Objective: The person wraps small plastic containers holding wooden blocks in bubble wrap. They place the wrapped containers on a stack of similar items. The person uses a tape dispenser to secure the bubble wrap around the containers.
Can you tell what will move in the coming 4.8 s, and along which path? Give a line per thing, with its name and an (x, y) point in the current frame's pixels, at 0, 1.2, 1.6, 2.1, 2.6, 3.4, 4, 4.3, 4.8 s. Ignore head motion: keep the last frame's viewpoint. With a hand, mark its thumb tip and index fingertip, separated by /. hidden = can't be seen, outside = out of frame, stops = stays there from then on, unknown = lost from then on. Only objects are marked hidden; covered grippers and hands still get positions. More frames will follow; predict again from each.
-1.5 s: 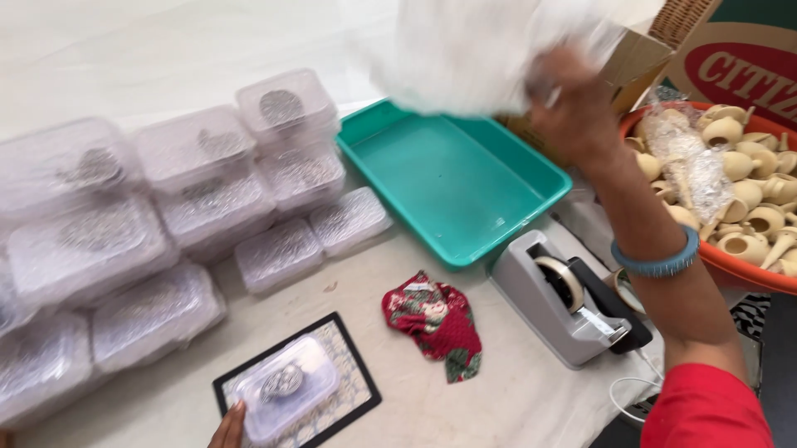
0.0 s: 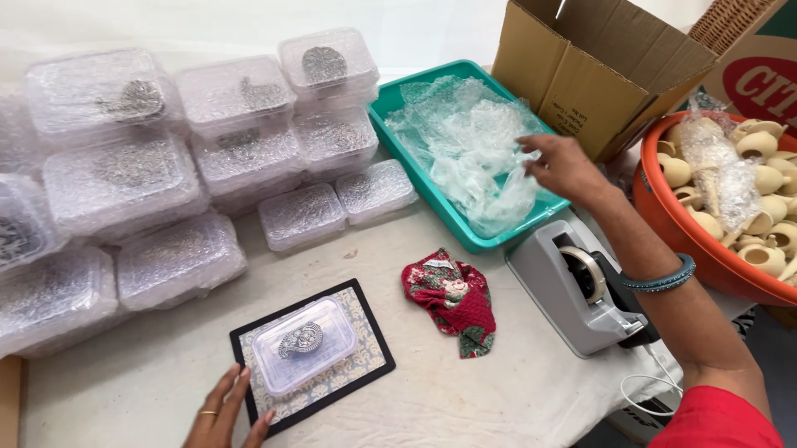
bundle of bubble wrap: (467, 149) (471, 131) stops
single bubble wrap sheet: hidden (590, 140) (581, 168) (581, 166) (660, 105) (434, 242) (348, 342) (333, 361) (298, 390)
left hand: (273, 411)/(249, 370) (488, 199)/(489, 203) (481, 198)/(483, 193) (479, 208)/(481, 193) (478, 206)/(478, 206) (384, 240)/(385, 222) (291, 373)/(280, 325) (257, 390)/(258, 353) (246, 407)/(261, 379)
right hand: (524, 169)/(514, 138) (660, 89)/(664, 93) (646, 140)/(642, 121) (538, 201)/(530, 175) (734, 75)/(731, 71) (482, 217)/(475, 202) (362, 274)/(357, 267) (368, 256)/(349, 245) (260, 387)/(242, 352)

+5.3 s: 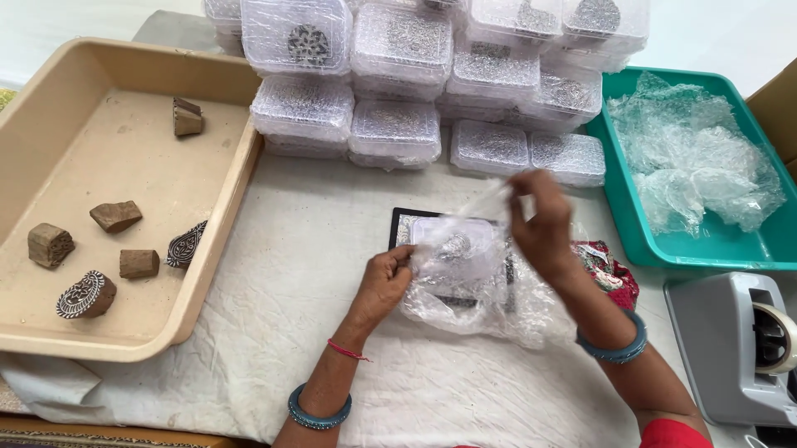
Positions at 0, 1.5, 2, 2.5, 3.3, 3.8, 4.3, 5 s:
single bubble wrap sheet: (476, 274) (433, 230) (427, 238) (464, 208) (449, 243) (456, 253) (447, 243) (468, 248)
left hand: (407, 273)/(427, 258) (351, 229)/(354, 224) (330, 223)/(332, 219) (350, 226)/(354, 233) (342, 234)/(347, 237) (389, 213)/(355, 179) (359, 186)/(331, 168) (409, 254)/(391, 206)
right hand: (512, 189)/(510, 186) (398, 347)/(386, 307) (483, 211)/(487, 205) (570, 117)/(578, 117) (497, 359)/(488, 343) (465, 284)/(476, 226) (501, 277)/(517, 225) (545, 190)/(549, 181)

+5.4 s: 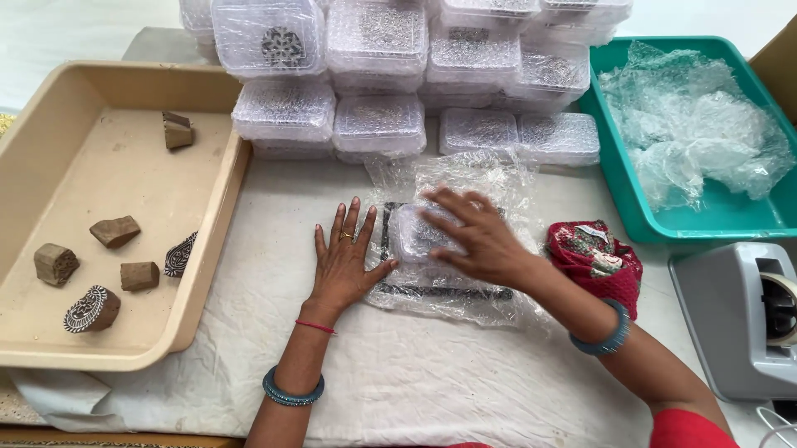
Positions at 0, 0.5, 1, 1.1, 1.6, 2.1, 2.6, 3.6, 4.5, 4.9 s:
left hand: (399, 264)/(373, 208) (375, 239)/(347, 196) (424, 226)/(407, 189) (405, 222)/(389, 188) (453, 245)/(446, 203) (463, 261)/(465, 219) (444, 277)/(436, 204) (353, 286)/(312, 229) (357, 294)/(356, 298) (344, 297)/(348, 300)
right hand: (433, 245)/(423, 203) (440, 262)/(443, 198) (464, 249)/(470, 189) (479, 228)/(478, 189) (465, 189)/(458, 177) (429, 198)/(422, 192) (449, 267)/(446, 198) (472, 295)/(479, 216) stops

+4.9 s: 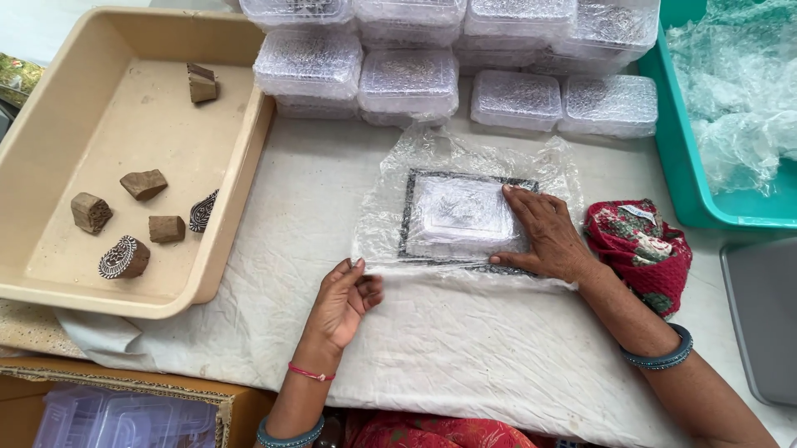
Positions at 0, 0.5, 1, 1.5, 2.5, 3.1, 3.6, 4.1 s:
single bubble wrap sheet: (463, 212) (465, 215) (473, 214) (469, 213) (478, 226) (474, 235) (459, 220) (451, 231)
left hand: (361, 263)/(364, 267) (358, 246)/(340, 222) (467, 256)/(463, 182) (447, 257)/(433, 170) (367, 193)/(358, 183) (439, 224)/(435, 192) (473, 224)/(468, 191) (473, 226)/(460, 199)
right hand: (493, 265)/(506, 190) (492, 265)/(507, 191) (505, 251)/(521, 180) (481, 255)/(501, 178) (603, 184)/(554, 204) (564, 174)/(565, 156) (450, 156)/(460, 139) (457, 210)/(458, 202)

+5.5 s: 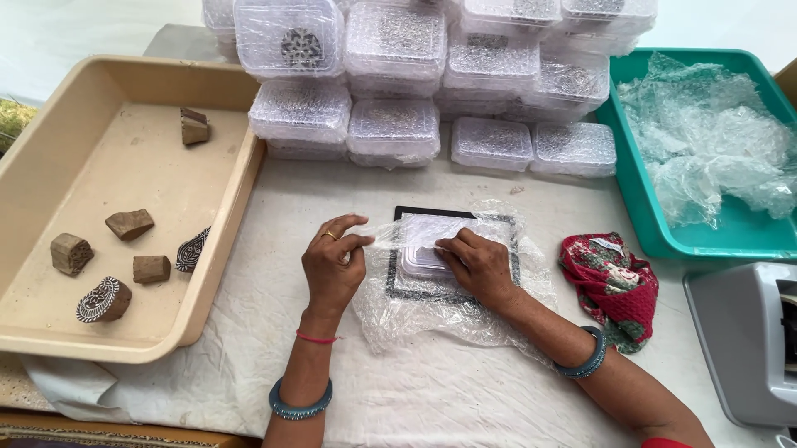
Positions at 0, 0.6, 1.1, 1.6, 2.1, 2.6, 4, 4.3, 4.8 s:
single bubble wrap sheet: (448, 276) (442, 279) (459, 274) (462, 268) (464, 266) (451, 266) (451, 250) stops
small plastic container holding a wooden block: (442, 246) (443, 245) (453, 245) (467, 242) (465, 243) (457, 241) (465, 246) (463, 244) (450, 246)
left hand: (355, 240)/(371, 237) (430, 276)/(436, 244) (432, 268)/(453, 254) (443, 270)/(467, 254) (441, 270)/(464, 254) (439, 268)/(461, 254) (448, 254)/(437, 258) (446, 253)/(437, 255) (442, 256)/(435, 258)
right hand: (439, 252)/(440, 246) (451, 274)/(462, 247) (560, 260)/(569, 255) (530, 269)/(529, 262) (516, 243)/(514, 223) (482, 265)/(483, 225) (503, 263)/(510, 242) (509, 206)/(514, 202) (463, 268)/(453, 238)

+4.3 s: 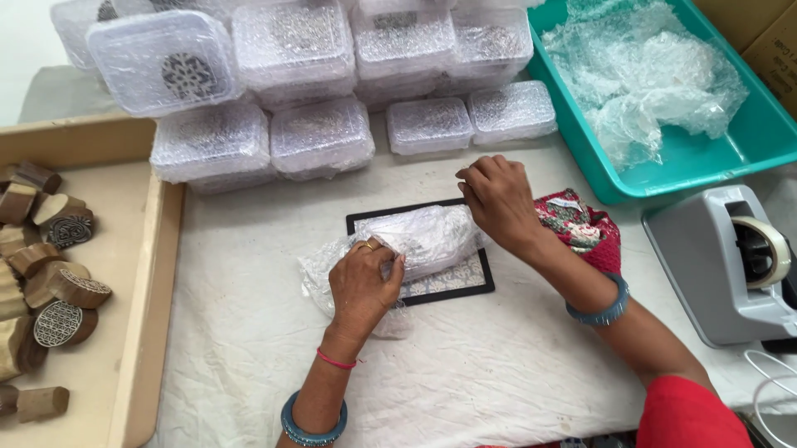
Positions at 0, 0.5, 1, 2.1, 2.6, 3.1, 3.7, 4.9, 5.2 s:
left hand: (403, 255)/(394, 259) (399, 259)/(394, 263) (414, 345)/(399, 270) (419, 288)/(401, 243) (409, 272)/(390, 236) (410, 272)/(388, 239) (373, 265)/(368, 243) (403, 269)/(393, 238) (404, 269)/(395, 244)
right hand: (455, 191)/(459, 186) (424, 264)/(407, 237) (417, 261)/(402, 231) (418, 263)/(402, 232) (442, 235)/(437, 199) (457, 211)/(457, 179) (382, 240)/(381, 208) (396, 238)/(377, 197) (403, 226)/(398, 193)

